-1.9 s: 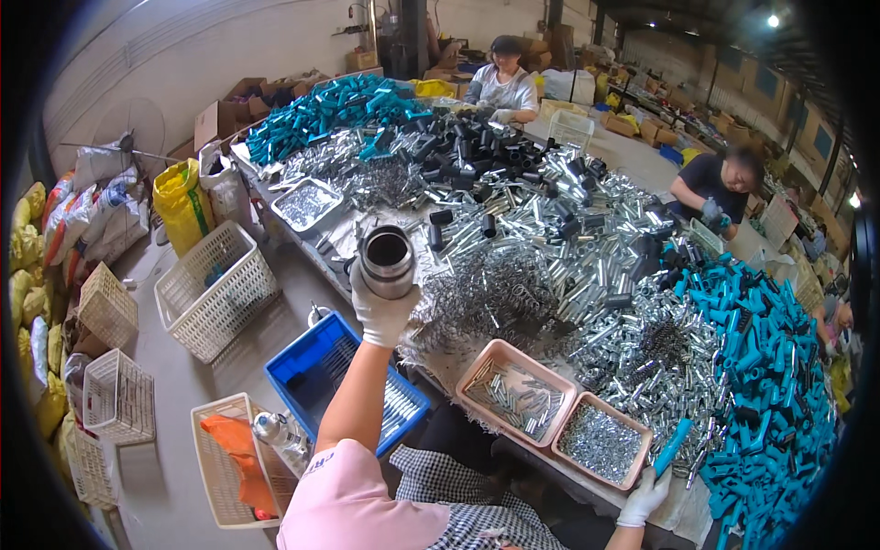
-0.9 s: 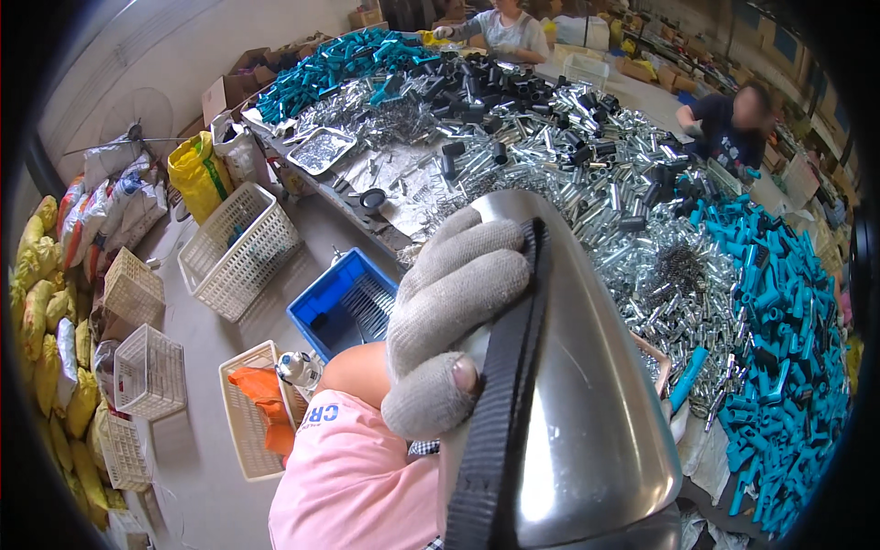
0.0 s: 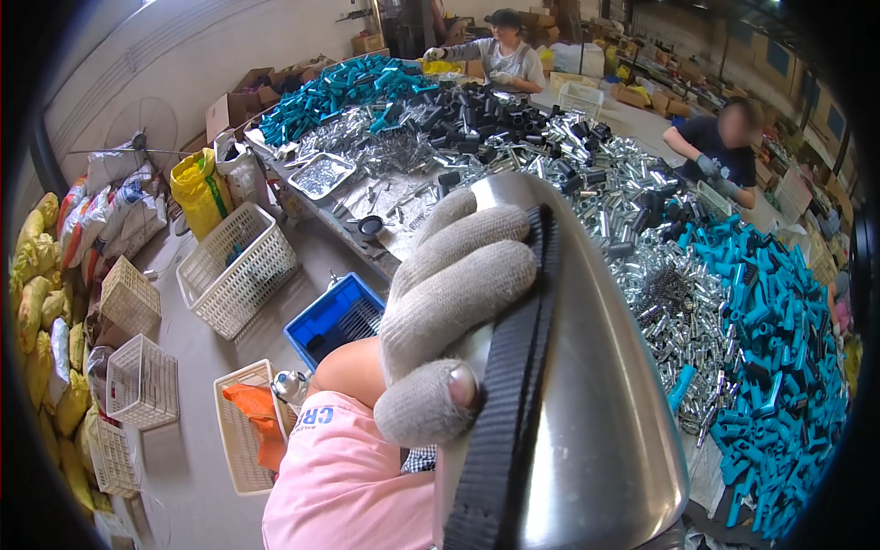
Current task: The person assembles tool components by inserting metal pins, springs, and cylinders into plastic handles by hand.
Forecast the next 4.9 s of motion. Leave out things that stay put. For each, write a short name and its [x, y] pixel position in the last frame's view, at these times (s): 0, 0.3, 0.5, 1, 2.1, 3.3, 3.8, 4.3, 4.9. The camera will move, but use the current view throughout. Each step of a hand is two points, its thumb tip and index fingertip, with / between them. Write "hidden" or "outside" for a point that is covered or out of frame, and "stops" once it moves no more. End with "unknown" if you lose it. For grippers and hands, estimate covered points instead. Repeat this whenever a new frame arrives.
stainless steel thermos: [571, 378] [562, 368] [534, 355] [353, 192] [382, 206] [395, 213] stops
straight teal tube with metal tip: [681, 389] [677, 393] [675, 397] [674, 402] [666, 401] [625, 440] [606, 457] [581, 476] [636, 455]
left hand: [596, 372]/[393, 268] [596, 374]/[395, 269] [548, 372]/[383, 243] [387, 213]/[341, 185] [400, 229]/[359, 209] [594, 377]/[593, 378] [595, 450]/[604, 440] [556, 454]/[584, 453] [603, 401]/[601, 398]
right hand: [655, 422]/[670, 408] [655, 423]/[668, 408] [654, 423]/[669, 408] [656, 426]/[669, 411] [649, 422]/[658, 415] [614, 470]/[634, 452] [594, 472]/[611, 454] [579, 495]/[574, 470] [628, 482]/[638, 451]

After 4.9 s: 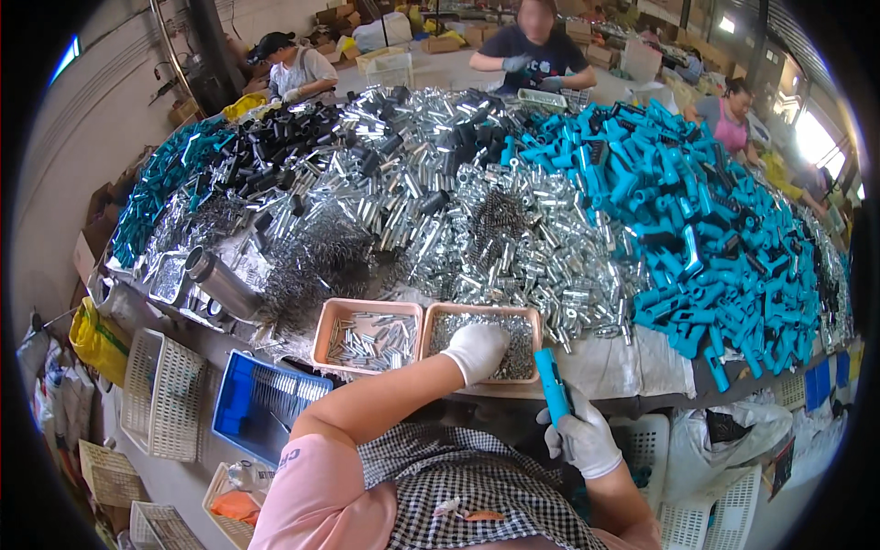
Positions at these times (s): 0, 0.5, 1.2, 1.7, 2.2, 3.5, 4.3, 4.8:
straight teal tube with metal tip: [554, 390] [522, 388] [498, 417] [504, 418] [531, 350] [425, 428] [432, 426] [445, 423]
black plastic sleeve: hidden hidden hidden hidden hidden [431, 396] [440, 399] [491, 411]
left hand: [494, 351]/[492, 349] [469, 336]/[478, 325] [476, 413]/[476, 405] [476, 426]/[483, 404] [462, 265]/[455, 235] [431, 362]/[453, 366] [456, 422]/[451, 414] [493, 425]/[486, 405]
right hand: [558, 422]/[556, 383] [538, 407]/[524, 383] [503, 423]/[489, 395] [509, 440]/[506, 398] [533, 379]/[529, 346] [474, 406]/[465, 384] [524, 279]/[520, 267] [513, 421]/[507, 385]

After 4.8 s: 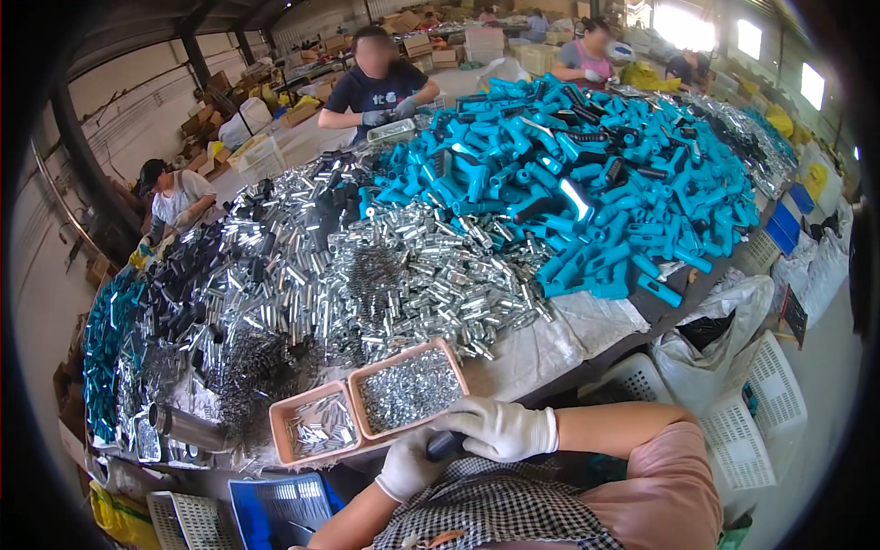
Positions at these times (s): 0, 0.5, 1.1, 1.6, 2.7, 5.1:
black plastic sleeve: [443, 446] [430, 449] [433, 456] [435, 476] [440, 492] [419, 464]
teal angled pistol-grip handle: hidden hidden [526, 349] [491, 449] [472, 461] [458, 443]
left hand: [456, 455]/[442, 440] [441, 462]/[422, 447] [439, 467]/[422, 456] [431, 486]/[423, 471] [443, 514]/[446, 500] [411, 472]/[404, 462]
right hand: [464, 447]/[436, 420] [522, 197]/[549, 201] [527, 359]/[503, 338] [499, 469]/[471, 446] [478, 481]/[455, 486] [465, 397]/[446, 380]

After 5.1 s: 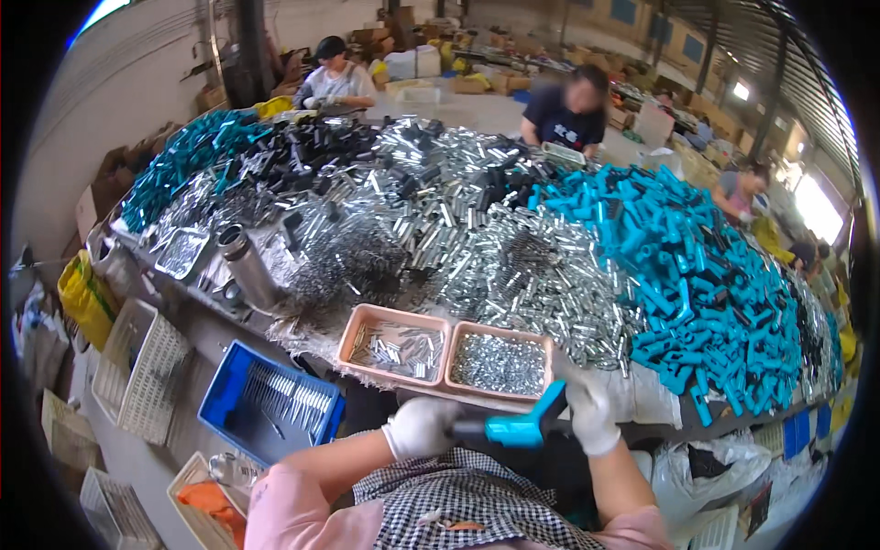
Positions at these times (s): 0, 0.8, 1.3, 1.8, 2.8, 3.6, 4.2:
straight teal tube with metal tip: hidden hidden [447, 348] [465, 419] hidden hidden hidden
black plastic sleeve: [469, 430] [457, 461] [456, 389] hidden hidden hidden hidden
teal angled pistol-grip handle: [525, 426] [505, 463] [472, 440] [410, 458] hidden hidden hidden
left hand: [457, 434]/[456, 421] [438, 470]/[448, 457] [433, 331]/[445, 314] [484, 423]/[487, 416] [498, 454]/[508, 435] [496, 458]/[498, 449] [499, 463]/[502, 451]
right hand: [565, 389]/[555, 368] [504, 467]/[497, 433] [465, 466]/[476, 399] [566, 352]/[579, 350] [506, 449]/[492, 430] [500, 452]/[509, 443] [503, 455]/[518, 444]

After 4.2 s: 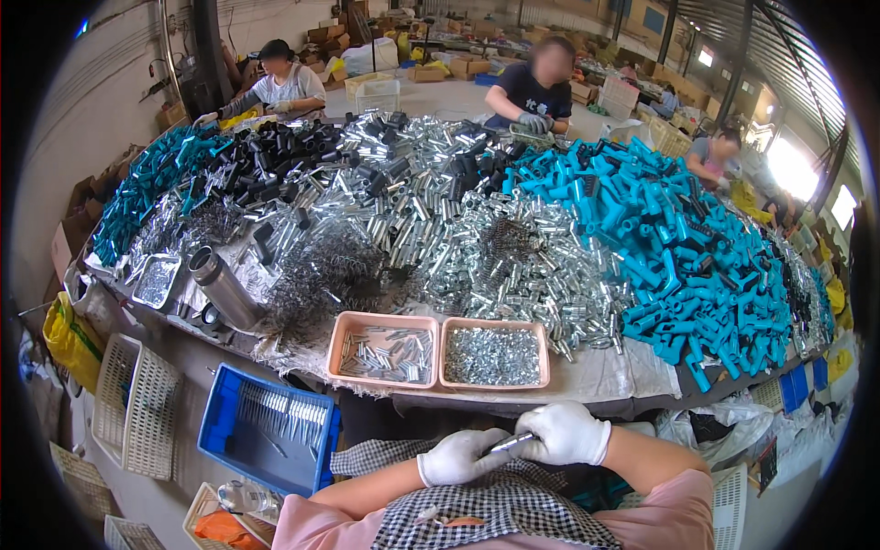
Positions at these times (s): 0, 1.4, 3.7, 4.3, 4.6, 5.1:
silver metal nozzle cylinder: [513, 441] [517, 454] [239, 351] stops
left hand: [507, 459]/[509, 446] [516, 470]/[515, 454] [265, 360]/[253, 315] stops
right hand: [511, 450]/[524, 437] [519, 472]/[520, 443] [731, 357]/[710, 329] [726, 348]/[701, 325] stops

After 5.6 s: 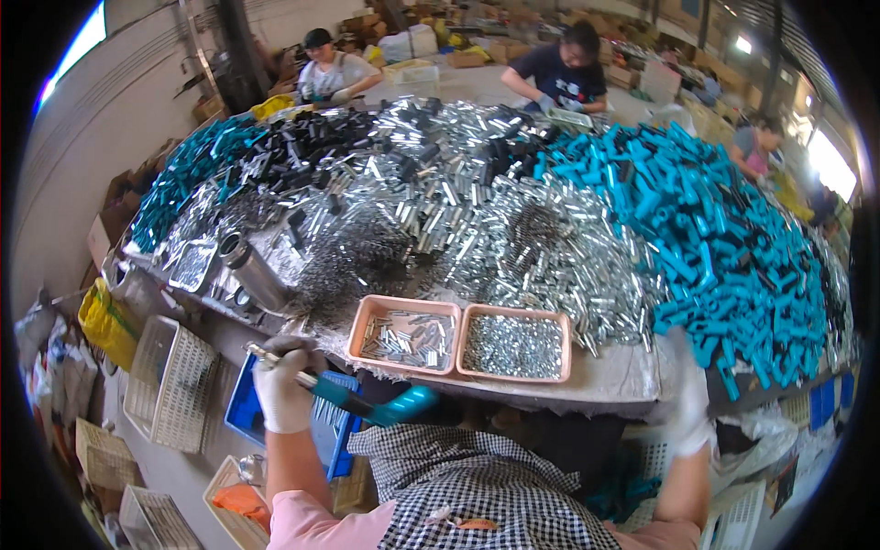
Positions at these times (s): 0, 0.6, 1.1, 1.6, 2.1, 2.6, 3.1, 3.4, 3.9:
straight teal tube with metal tip: [329, 390] [500, 415] hidden hidden hidden hidden hidden hidden hidden
black plastic sleeve: [357, 406] [521, 427] hidden hidden hidden hidden hidden hidden hidden
teal angled pistol-grip handle: [403, 407] [554, 441] hidden hidden hidden hidden hidden hidden hidden
left hand: [300, 356]/[301, 339] [478, 396]/[486, 395] [548, 390]/[559, 392] [542, 411]/[553, 414] [537, 426]/[548, 430] [526, 399]/[538, 403] [506, 398]/[517, 404] [497, 417]/[495, 412] [494, 418]/[491, 416]
right hand: [650, 408]/[672, 339] [537, 461]/[531, 423] [522, 436]/[520, 435] [523, 453]/[521, 454] [527, 451]/[522, 455] [494, 426]/[489, 432] [487, 423]/[481, 426] [508, 421]/[502, 425] [404, 433]/[404, 438]

